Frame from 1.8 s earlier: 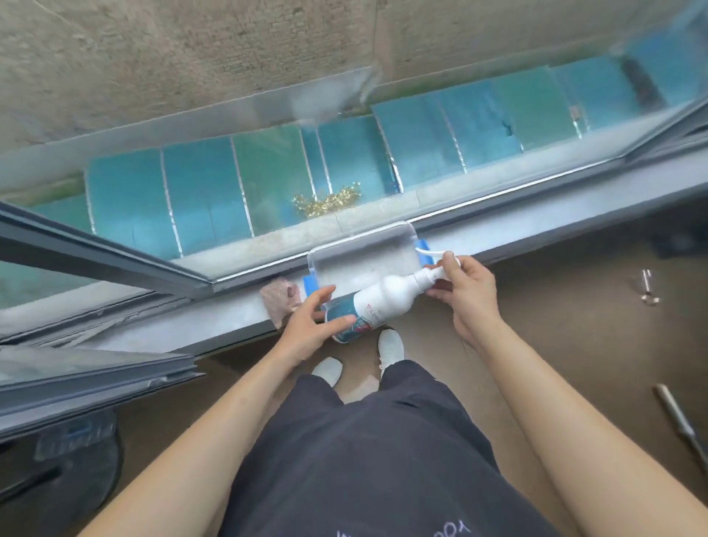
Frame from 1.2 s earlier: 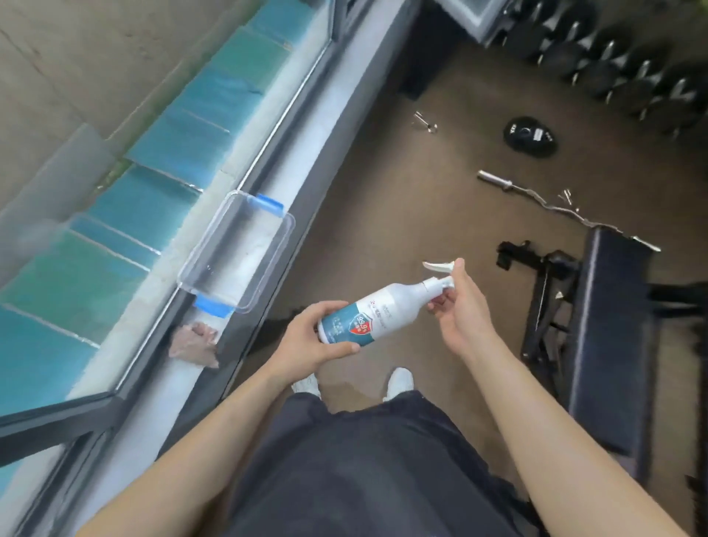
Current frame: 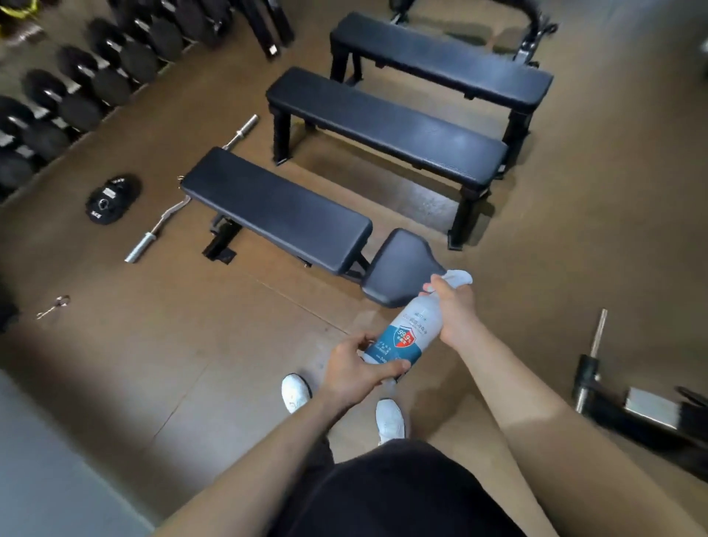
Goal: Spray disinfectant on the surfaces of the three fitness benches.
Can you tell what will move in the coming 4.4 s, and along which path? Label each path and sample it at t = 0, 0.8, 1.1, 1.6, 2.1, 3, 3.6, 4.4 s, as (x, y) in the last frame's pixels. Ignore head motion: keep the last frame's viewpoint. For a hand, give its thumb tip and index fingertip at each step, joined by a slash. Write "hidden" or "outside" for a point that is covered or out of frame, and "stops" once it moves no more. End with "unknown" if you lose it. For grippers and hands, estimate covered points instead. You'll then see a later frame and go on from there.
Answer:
white spray bottle with teal label: (416, 324) (368, 313) (375, 317) (397, 303) (377, 272) (227, 201) (195, 158) (181, 146)
left hand: (411, 364)/(385, 340) (339, 335)/(338, 320) (353, 332)/(348, 323) (387, 316)/(375, 313) (369, 295)/(356, 288) (234, 219)/(236, 221) (204, 164)/(207, 175) (189, 150)/(189, 159)
right hand: (429, 280)/(433, 283) (396, 279)/(402, 285) (399, 288)/(413, 294) (413, 273)/(416, 278) (385, 243)/(388, 245) (204, 171)/(216, 172) (167, 141)/(177, 141) (162, 129)/(165, 127)

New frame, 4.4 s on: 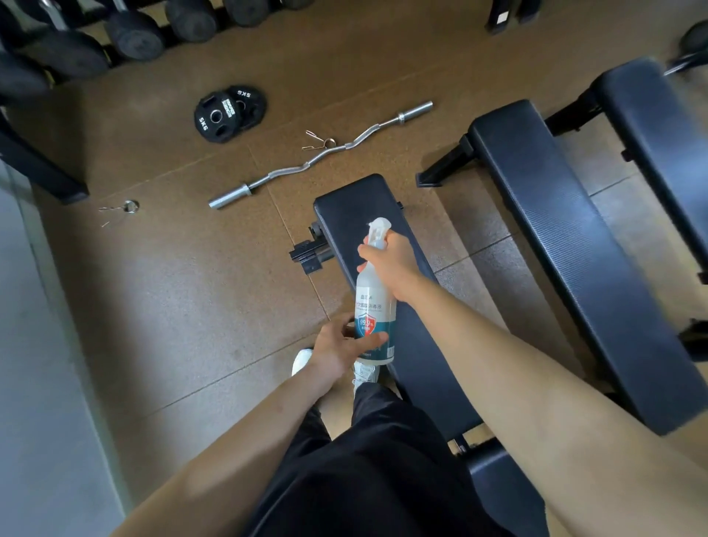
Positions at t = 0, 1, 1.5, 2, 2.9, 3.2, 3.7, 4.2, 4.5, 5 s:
white spray bottle with teal label: (375, 299) (346, 344) (394, 420) outside outside outside outside outside outside outside
left hand: (386, 333)/(373, 319) (341, 391)/(341, 364) (399, 471)/(391, 443) outside outside outside outside outside outside outside
right hand: (362, 248)/(367, 244) (340, 287)/(352, 281) (387, 357)/(393, 352) (460, 470)/(465, 457) outside outside outside outside outside outside

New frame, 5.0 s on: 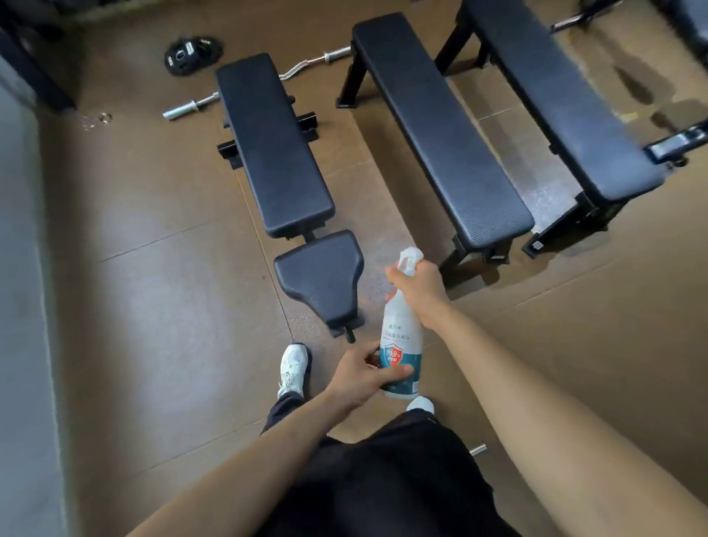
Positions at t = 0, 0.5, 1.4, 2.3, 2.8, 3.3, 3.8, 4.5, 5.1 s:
white spray bottle with teal label: (403, 329) (554, 292) (537, 145) (478, 58) (425, 19) outside outside outside outside
left hand: (411, 364)/(401, 352) (554, 323)/(525, 304) (544, 166)/(522, 167) (485, 69)/(464, 86) (430, 25)/(419, 45) outside/(421, 10) outside outside outside
right hand: (389, 267)/(396, 273) (575, 225)/(577, 235) (526, 100)/(531, 108) (472, 25)/(474, 29) outside outside outside outside outside

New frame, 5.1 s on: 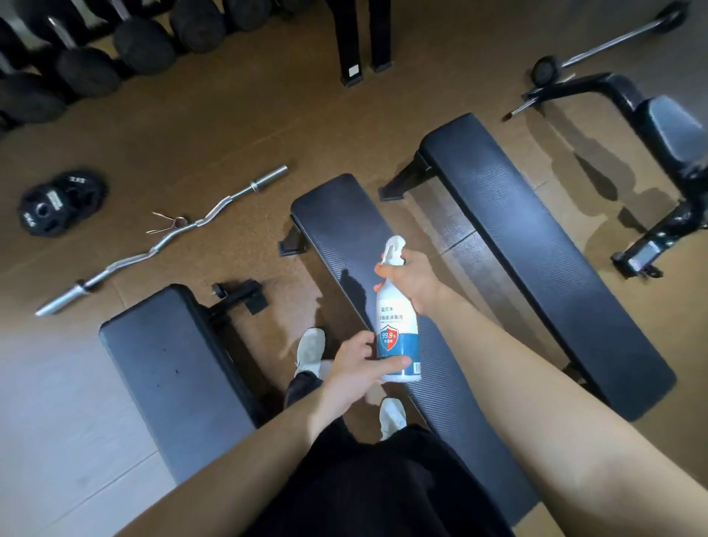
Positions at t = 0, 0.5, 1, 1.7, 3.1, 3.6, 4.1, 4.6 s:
white spray bottle with teal label: (396, 314) (489, 421) (529, 512) outside outside outside outside outside
left hand: (410, 363)/(388, 347) (507, 484)/(480, 457) outside outside outside outside outside outside
right hand: (375, 269)/(382, 267) (467, 368)/(476, 366) (511, 443)/(520, 447) outside outside outside outside outside

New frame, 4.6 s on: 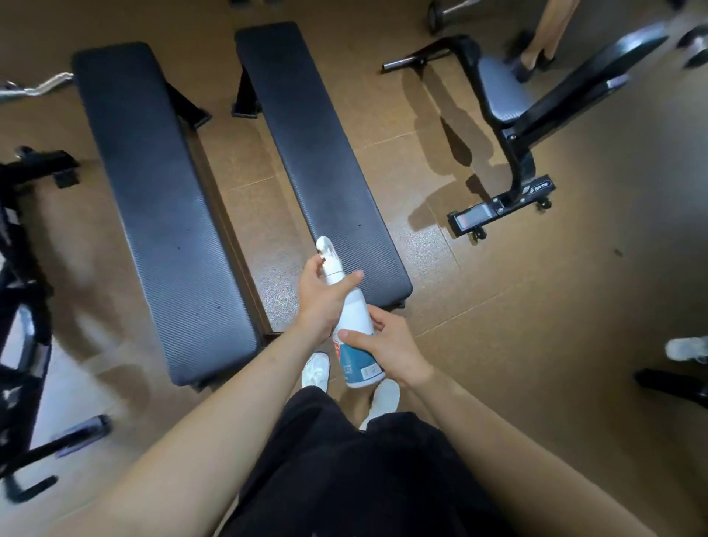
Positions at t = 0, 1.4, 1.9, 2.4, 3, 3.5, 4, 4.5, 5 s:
white spray bottle with teal label: (352, 317) (457, 290) (455, 292) (484, 272) (516, 271) (486, 231) (461, 158) (435, 84) (398, 39)
left hand: (362, 273)/(333, 264) (429, 269)/(417, 277) (429, 274)/(416, 284) (453, 261)/(446, 273) (482, 264)/(468, 277) (454, 218)/(442, 233) (437, 137)/(423, 151) (407, 66)/(395, 81) (371, 18)/(361, 35)
right hand: (342, 336)/(347, 317) (481, 304)/(456, 285) (480, 305)/(457, 288) (512, 278)/(483, 265) (546, 272)/(525, 266) (516, 236)/(489, 224) (487, 166)/(464, 154) (462, 83)/(439, 78) (422, 37)/(401, 34)

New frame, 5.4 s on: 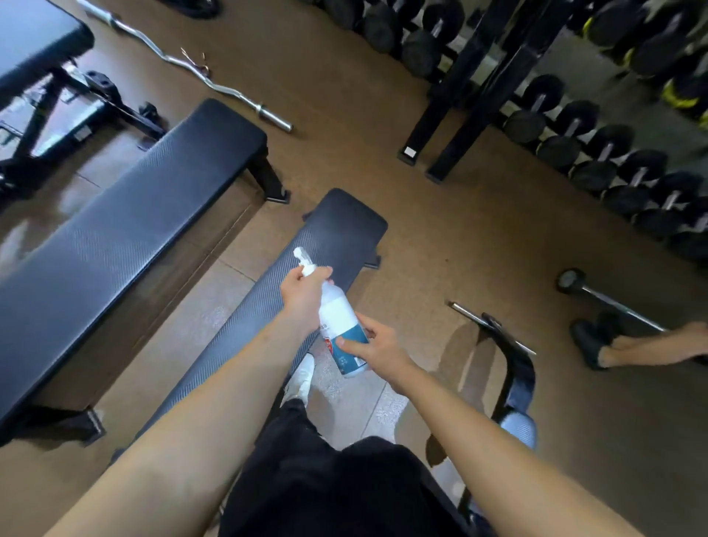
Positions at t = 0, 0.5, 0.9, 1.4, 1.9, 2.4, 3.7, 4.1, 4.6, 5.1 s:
white spray bottle with teal label: (335, 314) (347, 262) (338, 255) (352, 253) (327, 295) (272, 412) (262, 460) (197, 493) outside outside
left hand: (331, 272)/(322, 274) (344, 225)/(335, 228) (337, 226)/(328, 227) (345, 223)/(337, 224) (314, 262)/(303, 267) (253, 371)/(244, 376) (279, 413)/(267, 404) (228, 446)/(219, 432) (138, 534)/(126, 520) outside
right hand: (337, 343)/(343, 316) (348, 282)/(355, 263) (339, 267)/(345, 259) (357, 263)/(357, 256) (339, 309)/(333, 293) (280, 441)/(279, 411) (250, 505)/(259, 468) (163, 536)/(189, 502) outside outside

